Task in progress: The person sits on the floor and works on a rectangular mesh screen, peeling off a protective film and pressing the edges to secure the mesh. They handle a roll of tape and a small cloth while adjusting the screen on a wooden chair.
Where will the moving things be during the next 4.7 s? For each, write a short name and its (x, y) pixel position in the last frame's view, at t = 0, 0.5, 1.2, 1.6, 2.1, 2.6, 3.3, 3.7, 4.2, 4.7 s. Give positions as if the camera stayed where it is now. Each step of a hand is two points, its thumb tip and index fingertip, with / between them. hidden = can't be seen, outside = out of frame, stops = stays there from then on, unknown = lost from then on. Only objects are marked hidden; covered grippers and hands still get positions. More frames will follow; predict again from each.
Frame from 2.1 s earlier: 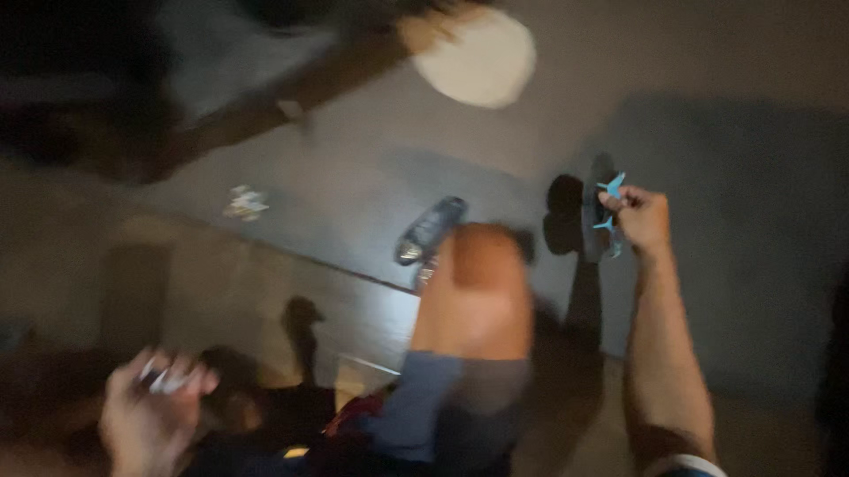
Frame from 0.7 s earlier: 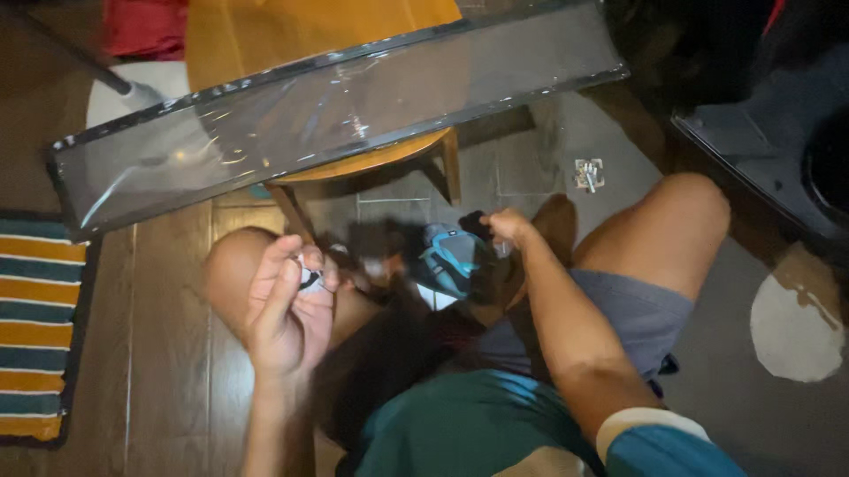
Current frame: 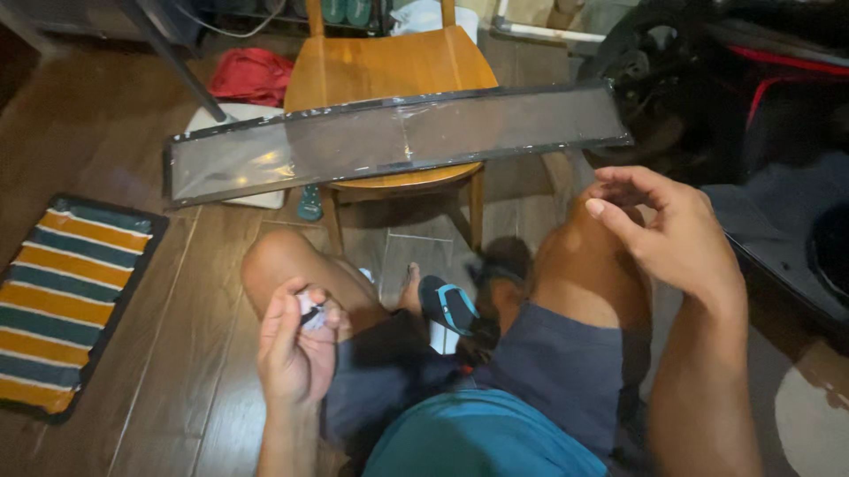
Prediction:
small white wrapper with black adhesive: (309, 311) (302, 308) (221, 328) (300, 331) (296, 309) (313, 281) (314, 287) hidden hidden hidden
left hand: (284, 303)/(301, 284) (261, 298)/(298, 291) (178, 333)/(231, 310) (275, 318)/(295, 310) (296, 300)/(286, 306) (317, 266)/(312, 275) (350, 363)/(346, 369) (332, 327)/(328, 333) (261, 219)/(260, 224) (535, 179)/(547, 195)
right hand: (593, 203)/(599, 173) (597, 222)/(597, 195) (555, 201)/(546, 177) (576, 181)/(575, 159) (600, 213)/(603, 188) (612, 235)/(623, 224) (556, 92)/(551, 78) (539, 74)/(538, 73) (588, 124)/(593, 108) (636, 145)/(648, 151)

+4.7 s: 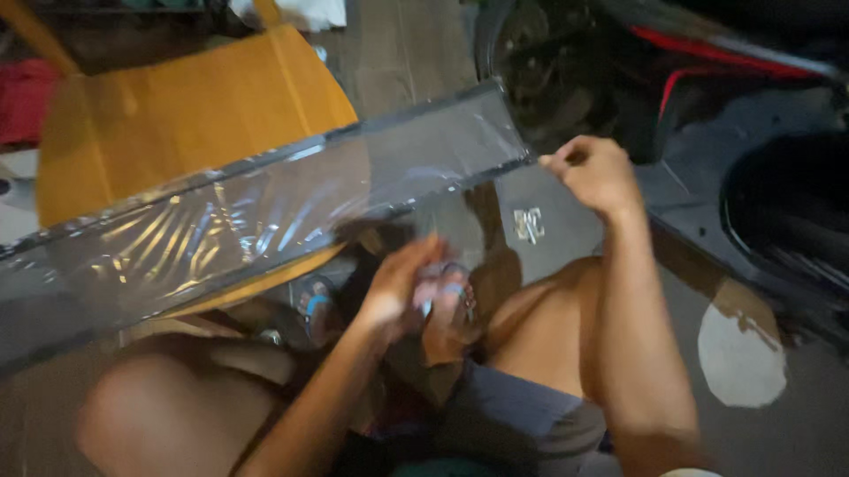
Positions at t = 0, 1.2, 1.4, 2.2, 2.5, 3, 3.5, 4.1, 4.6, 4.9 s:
long black-framed mesh screen with clear film: (252, 228) (265, 218) (261, 219) (263, 217) (263, 216) (261, 214) (261, 212) (264, 207) stops
left hand: (429, 241)/(449, 246) (455, 190)/(475, 199) (454, 187)/(475, 193) (455, 185)/(476, 196) (454, 183)/(474, 188) (454, 183)/(474, 190) (454, 182)/(474, 187) stops
right hand: (544, 161)/(559, 162) (483, 186)/(514, 192) (486, 178)/(506, 188) (497, 171)/(518, 153) (494, 171)/(524, 152) (507, 160)/(519, 153) (507, 159)/(523, 150) (510, 156)/(519, 148) (534, 132)/(523, 157) (528, 143)/(519, 146)

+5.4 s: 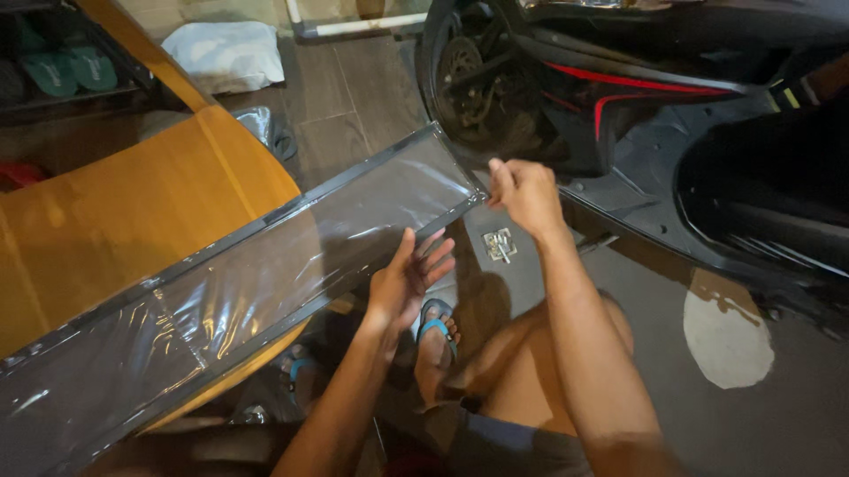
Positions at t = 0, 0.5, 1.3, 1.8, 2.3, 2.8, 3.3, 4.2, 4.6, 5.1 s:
long black-framed mesh screen with clear film: (206, 314) (216, 308) (231, 295) (228, 305) (227, 306) (226, 301) (226, 297) (224, 293) (231, 296) (187, 321)
left hand: (404, 234)/(433, 232) (483, 196)/(472, 170) (462, 171)/(446, 133) (463, 164)/(450, 133) (456, 166)/(452, 131) (455, 169)/(446, 126) (451, 131)/(444, 114) (437, 111)/(431, 114) (391, 119)/(406, 115) (387, 206)/(416, 205)
right hand: (492, 164)/(497, 185) (484, 184)/(477, 196) (469, 188)/(467, 200) (469, 190)/(468, 203) (470, 189)/(467, 202) (468, 187)/(467, 200) (469, 185)/(466, 200) (467, 185)/(466, 200) (477, 184)/(469, 190) (412, 223)/(399, 208)

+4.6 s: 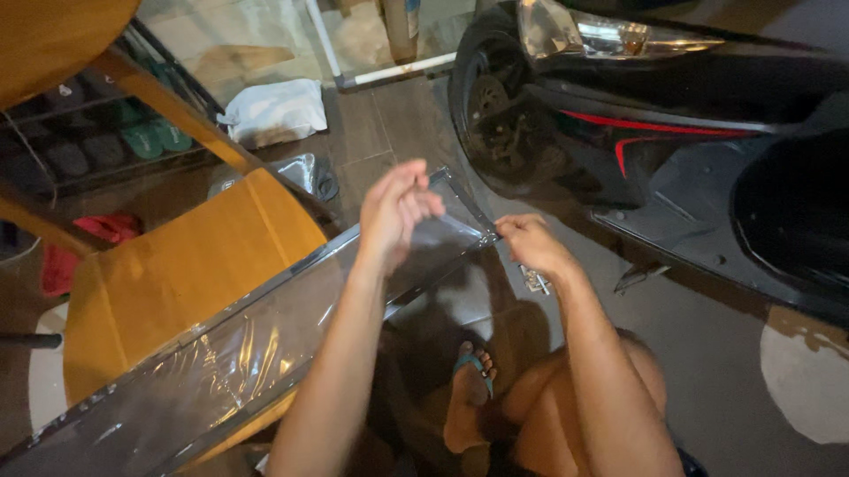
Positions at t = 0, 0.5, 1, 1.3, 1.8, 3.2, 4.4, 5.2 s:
long black-framed mesh screen with clear film: (265, 344) (218, 376) (239, 365) (245, 360) (250, 359) stops
left hand: (406, 175)/(422, 168) (402, 259)/(432, 256) (356, 276)/(379, 272) (312, 298)/(332, 291) (301, 301)/(325, 296) (316, 298)/(337, 297) (317, 301)/(338, 297) (311, 294)/(330, 291)
right hand: (500, 226)/(493, 231) (422, 279)/(409, 265) (406, 198)/(461, 145) (417, 196)/(447, 185) (424, 187)/(442, 182) (427, 190)/(439, 181) (446, 178)/(441, 175) (439, 183)/(465, 186)

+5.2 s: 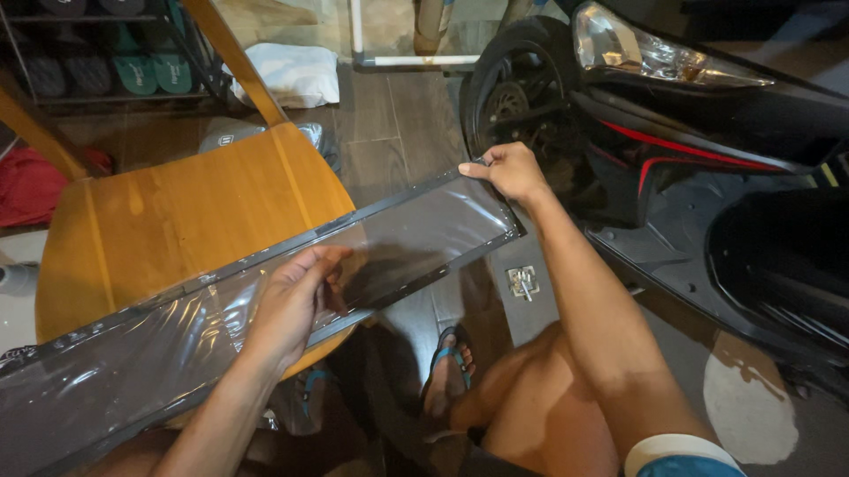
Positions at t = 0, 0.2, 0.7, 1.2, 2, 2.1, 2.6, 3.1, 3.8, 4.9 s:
long black-framed mesh screen with clear film: (239, 315) (239, 315) (239, 314) (240, 313) (229, 324) (229, 324) (229, 324) (257, 305) (265, 309) (269, 305)
left hand: (332, 254)/(350, 256) (331, 257)/(349, 256) (334, 259)/(352, 258) (337, 258)/(353, 257) (338, 259)/(363, 255) (322, 243)/(352, 249) (198, 222)/(217, 207) (229, 244)/(245, 214) (290, 244)/(282, 242) (288, 246)/(279, 247)
right hand: (463, 169)/(487, 177) (467, 165)/(480, 164) (479, 151)/(490, 177) (475, 153)/(476, 160) (397, 211)/(398, 205) (350, 256)/(345, 242) (311, 198)/(325, 185) (337, 220)/(381, 197) (348, 213)/(382, 201) (351, 199)/(397, 207)

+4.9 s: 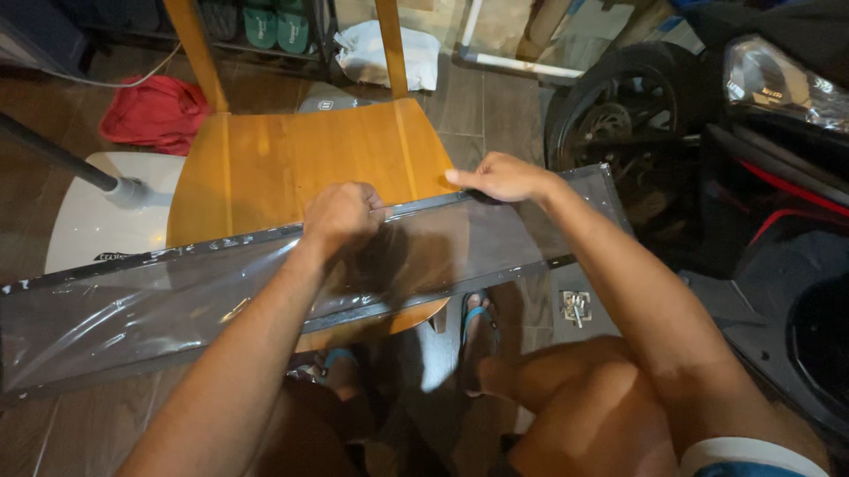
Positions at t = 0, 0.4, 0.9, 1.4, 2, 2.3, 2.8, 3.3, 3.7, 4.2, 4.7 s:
left hand: (387, 213)/(376, 213) (381, 211)/(375, 212) (386, 213)/(376, 211) (383, 212)/(376, 213) (377, 213)/(375, 213) (379, 213)/(373, 212) (378, 213)/(373, 212) (381, 214)/(373, 213) (378, 212)/(372, 211) (381, 204)/(366, 198) (359, 159)/(388, 171)
right hand: (451, 183)/(490, 200) (452, 196)/(483, 203) (457, 196)/(473, 193) (450, 199)/(490, 204) (456, 200)/(479, 204) (470, 194)/(466, 197) (470, 197)/(483, 199) (475, 190)/(491, 198) (485, 191)/(488, 190) (488, 180)/(493, 176) (371, 188)/(376, 176)

